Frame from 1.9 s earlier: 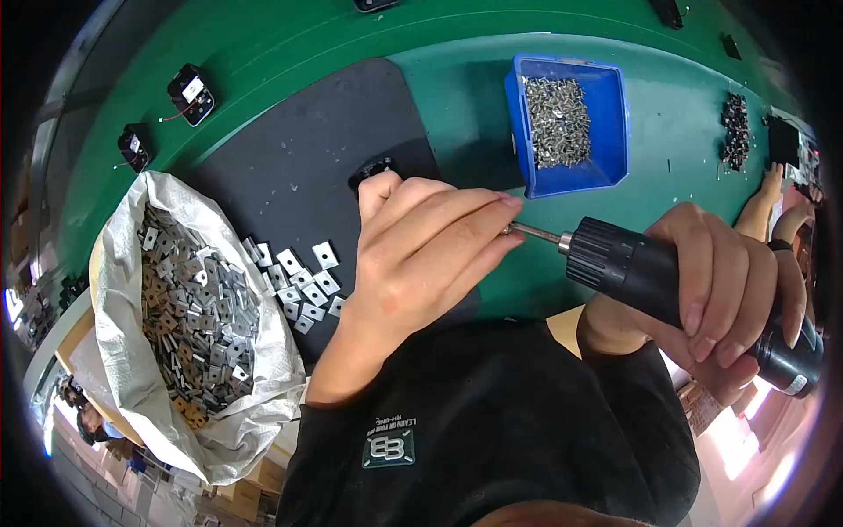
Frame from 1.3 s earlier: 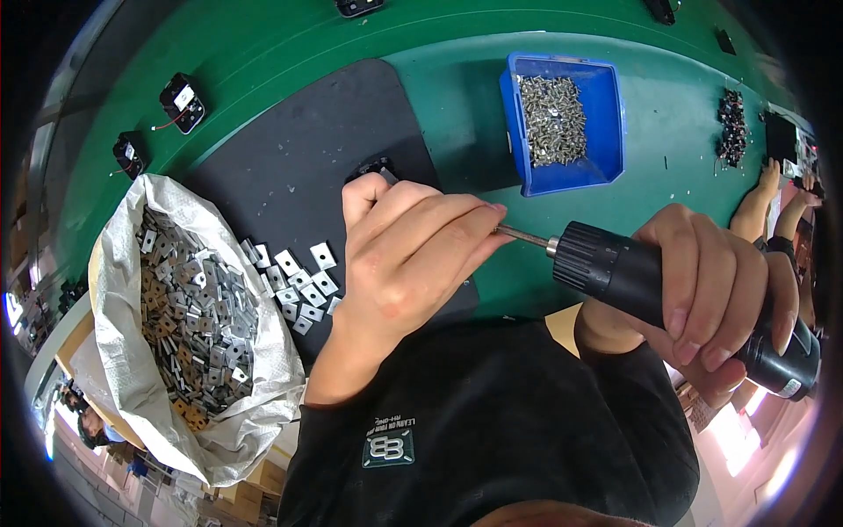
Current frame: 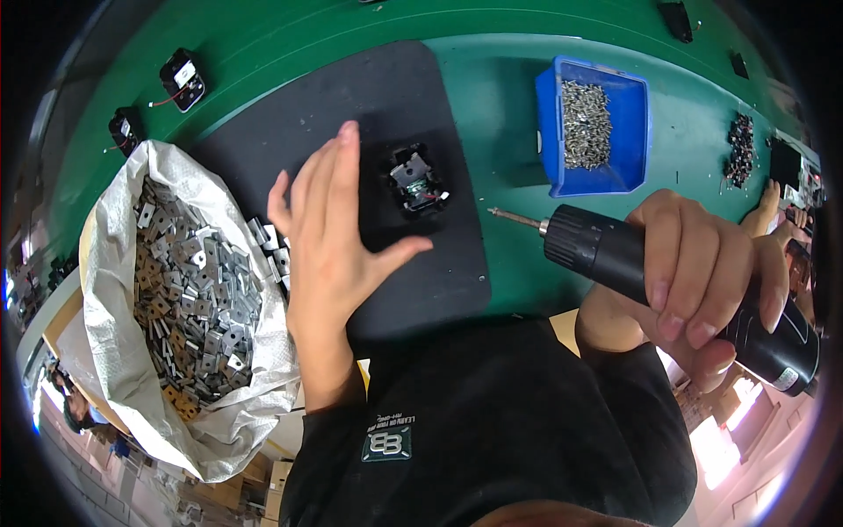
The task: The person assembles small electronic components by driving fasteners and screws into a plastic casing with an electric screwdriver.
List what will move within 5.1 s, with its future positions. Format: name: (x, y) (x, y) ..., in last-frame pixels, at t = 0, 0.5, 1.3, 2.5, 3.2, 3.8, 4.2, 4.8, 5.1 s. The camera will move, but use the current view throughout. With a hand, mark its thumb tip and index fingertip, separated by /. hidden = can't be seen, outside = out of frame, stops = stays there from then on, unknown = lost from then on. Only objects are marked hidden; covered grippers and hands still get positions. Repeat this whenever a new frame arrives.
black electric screwdriver: (652, 267) (602, 211) (585, 220) (727, 210) (758, 226) (745, 223) (724, 226) stops
black plastic casing: (414, 180) (426, 187) (425, 183) (488, 47) outside stops
black plastic casing: (676, 20) (676, 20) (676, 20) (676, 20) (676, 20) (560, 85) (414, 195) (408, 186) (408, 186)
small silver screw: (494, 211) (398, 175) hidden hidden hidden hidden hidden hidden hidden
left hand: (421, 240)/(360, 134) (433, 227)/(410, 138) (436, 224)/(414, 135) (482, 98)/outside (653, 20)/outside outside (398, 234)/(407, 137) (306, 257)/(284, 245) (331, 243)/(317, 235)
right hand: (702, 387)/(757, 335) (630, 308)/(703, 189) (562, 303)/(618, 234) (733, 225)/(767, 183) (764, 278)/(790, 219) (739, 257)/(774, 204) (735, 240)/(771, 195) (753, 269)/(776, 223) (755, 276)/(779, 230)

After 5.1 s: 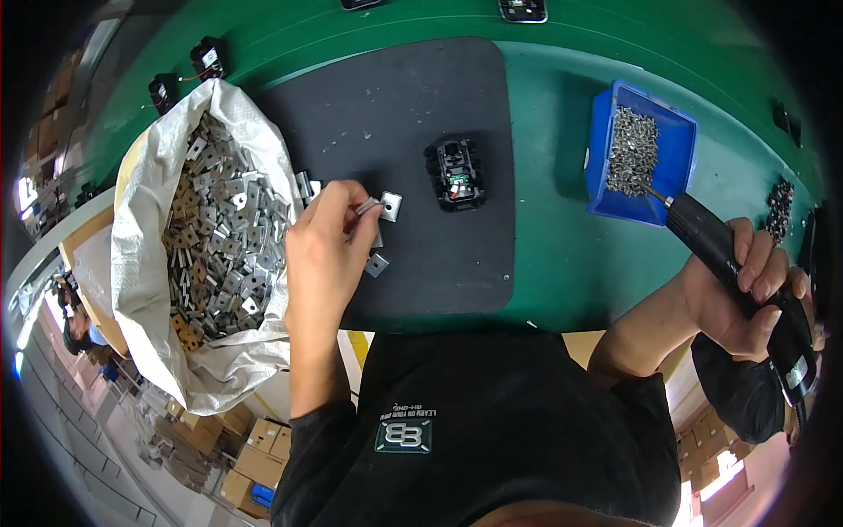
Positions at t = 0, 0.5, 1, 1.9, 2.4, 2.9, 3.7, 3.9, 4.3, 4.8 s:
black electric screwdriver: (744, 273) (741, 269) (737, 279) (735, 328) (729, 331) (706, 307) (623, 218) (621, 220) (615, 223) (635, 236)
black plastic casing: (454, 174) (454, 174) (454, 174) (454, 174) (454, 174) (454, 174) (477, 177) stops
square metal plate: (367, 207) (417, 182) (457, 164) (476, 162) (476, 162) (476, 162) (483, 165) stops
small silver screw: hidden hidden hidden (624, 224) (604, 234) (570, 217) (452, 155) (454, 156) (450, 154) (455, 163)
left hand: (373, 211)/(361, 200) (403, 193)/(392, 180) (449, 165)/(448, 138) (607, 236)/(633, 201) (588, 239)/(600, 223) (497, 254)/(471, 155) (477, 213)/(488, 136) stops
right hand: (766, 332)/(796, 292) (762, 312)/(796, 270) (760, 336)/(801, 287) (748, 420)/(784, 391) (744, 429)/(787, 386) (727, 410)/(785, 355) (627, 305)/(702, 204) (634, 306)/(709, 212) (606, 300)/(659, 245) (657, 311)/(751, 214)

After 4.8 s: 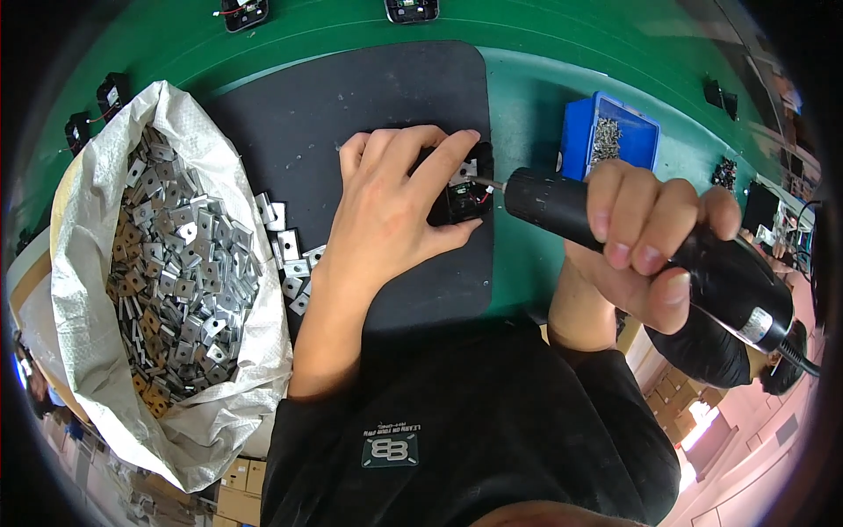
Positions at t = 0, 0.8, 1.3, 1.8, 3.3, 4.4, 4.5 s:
black electric screwdriver: (648, 240) (638, 238) (629, 259) (744, 279) hidden (728, 236) (721, 224)
black plastic casing: (460, 183) (460, 183) (460, 185) (444, 171) hidden (493, 5) (493, 5)
black plastic casing: (713, 94) (713, 94) (713, 94) (713, 94) (689, 65) (413, 185) (421, 191)
square metal plate: (465, 171) (467, 171) (467, 171) (436, 163) hidden outside outside
left hand: (457, 219)/(472, 143) (455, 219)/(472, 144) (457, 221)/(474, 146) (438, 210)/(441, 128) (685, 76)/(684, 57) (423, 226)/(403, 196) (434, 220)/(410, 195)
right hand: (671, 296)/(738, 218) (647, 306)/(702, 234) (605, 314)/(658, 270) (694, 289)/(753, 222) unknown

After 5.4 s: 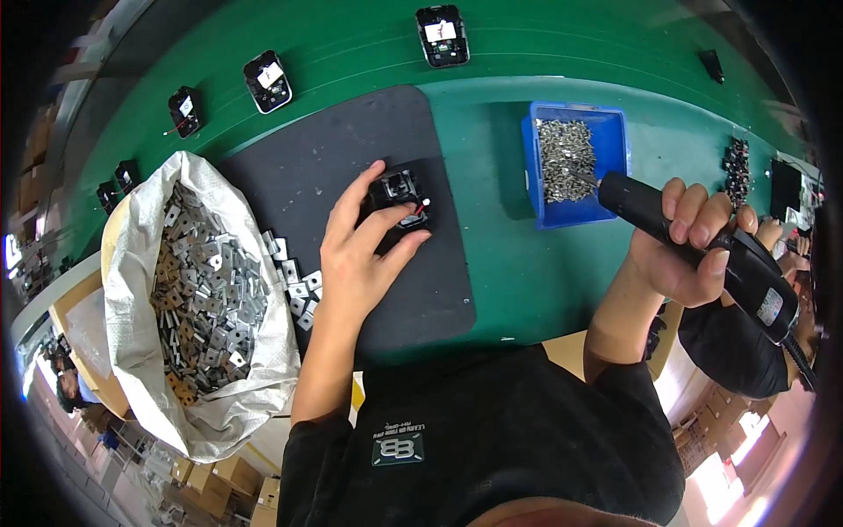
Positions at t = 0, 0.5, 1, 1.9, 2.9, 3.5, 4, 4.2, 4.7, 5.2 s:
black electric screwdriver: (698, 241) (696, 232) (692, 215) (703, 243) (694, 246) (699, 271) (692, 314) (682, 324) (668, 317) (621, 261)
square metal plate: hidden hidden hidden (309, 253) (391, 179) (401, 184) stops
small silver screw: hidden hidden hidden hidden hidden (569, 204) (565, 245) (552, 260) (525, 262) (453, 214)
left hand: (415, 233)/(402, 211) (424, 243)/(404, 208) (291, 267)/(273, 247) (311, 259)/(299, 253) (397, 183)/(384, 156) (474, 231)/(473, 190) (541, 251)/(550, 231) (532, 266)/(545, 247) (518, 278)/(527, 232) (414, 237)/(395, 151)
right hand: (719, 273)/(751, 214) (732, 270)/(754, 216) (729, 236)/(741, 186) (738, 289)/(760, 228) (731, 294)/(755, 225) (740, 341)/(772, 280) (733, 404)/(770, 353) (734, 407)/(771, 354) (711, 419)/(759, 366) (663, 379)/(720, 284)

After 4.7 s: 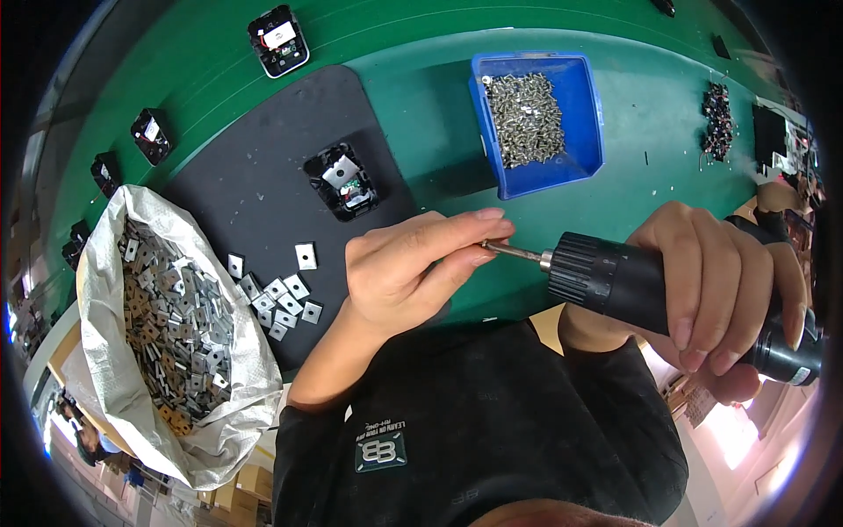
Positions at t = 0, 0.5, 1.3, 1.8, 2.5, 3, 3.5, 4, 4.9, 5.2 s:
black electric screwdriver: (665, 292) (601, 236) (475, 204) (591, 235) (744, 385) (759, 339) (760, 334) (754, 338) (724, 276) (725, 225)
black plastic casing: (341, 180) (341, 180) (379, 198) (381, 193) outside outside stops
black plastic casing: (664, 7) (664, 7) (664, 7) (664, 7) (664, 7) (664, 7) outside (343, 185) (351, 157) (343, 183)
square metal plate: (340, 171) (340, 171) (379, 184) (377, 182) outside outside outside outside stops
small silver screw: (485, 244) (387, 200) (318, 188) hidden hidden hidden hidden hidden hidden hidden
left hand: (486, 258)/(488, 206) (373, 225)/(332, 136) (396, 228)/(385, 153) (393, 227)/(377, 149) (427, 27)/outside (666, 22)/outside outside (308, 219)/(321, 190) (374, 195)/(349, 178) (356, 230)/(338, 202)
right hand: (721, 412)/(775, 351) (663, 391)/(738, 267) (503, 306)/(539, 187) (626, 376)/(723, 266) (737, 446)/(738, 453) (781, 414)/(772, 405) (782, 408)/(774, 405) (769, 444)/(767, 445) (747, 353)/(775, 282) (763, 289)/(773, 206)

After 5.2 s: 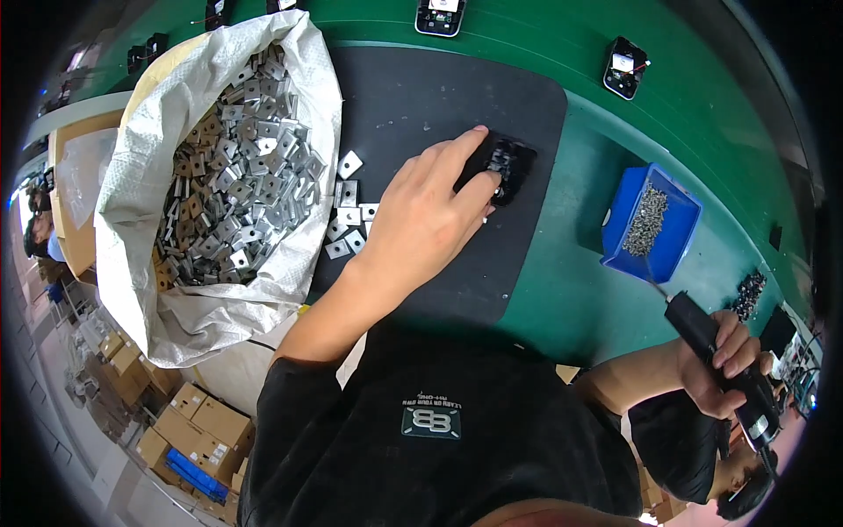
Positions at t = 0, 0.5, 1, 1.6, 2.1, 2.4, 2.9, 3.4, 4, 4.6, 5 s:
black electric screwdriver: (724, 362) (715, 322) (711, 334) (711, 338) (710, 342) (715, 349) (717, 324) (717, 317) (710, 372) (690, 412) (683, 403)
square metal plate: hidden (395, 220) (410, 224) (412, 227) (477, 198) (509, 168) (503, 166) (513, 170) (526, 173) stops
small silver screw: hidden hidden hidden hidden hidden hidden hidden hidden (647, 269) (623, 312) (608, 306)
left hand: (478, 210)/(492, 179) (384, 239)/(383, 201) (399, 244)/(409, 215) (403, 238)/(399, 222) (457, 201)/(462, 188) (492, 167)/(498, 156) (491, 171)/(507, 142) (502, 173)/(523, 137) (615, 279)/(636, 261) (602, 309)/(620, 301) (588, 305)/(604, 295)
right hand: (730, 416)/(760, 365) (723, 357)/(750, 314) (719, 378)/(753, 333) (716, 385)/(755, 339) (714, 393)/(754, 345) (715, 399)/(760, 347) (718, 364)/(756, 309) (718, 364)/(754, 303) (713, 453)/(752, 416) (712, 478)/(743, 459) (708, 472)/(744, 454)

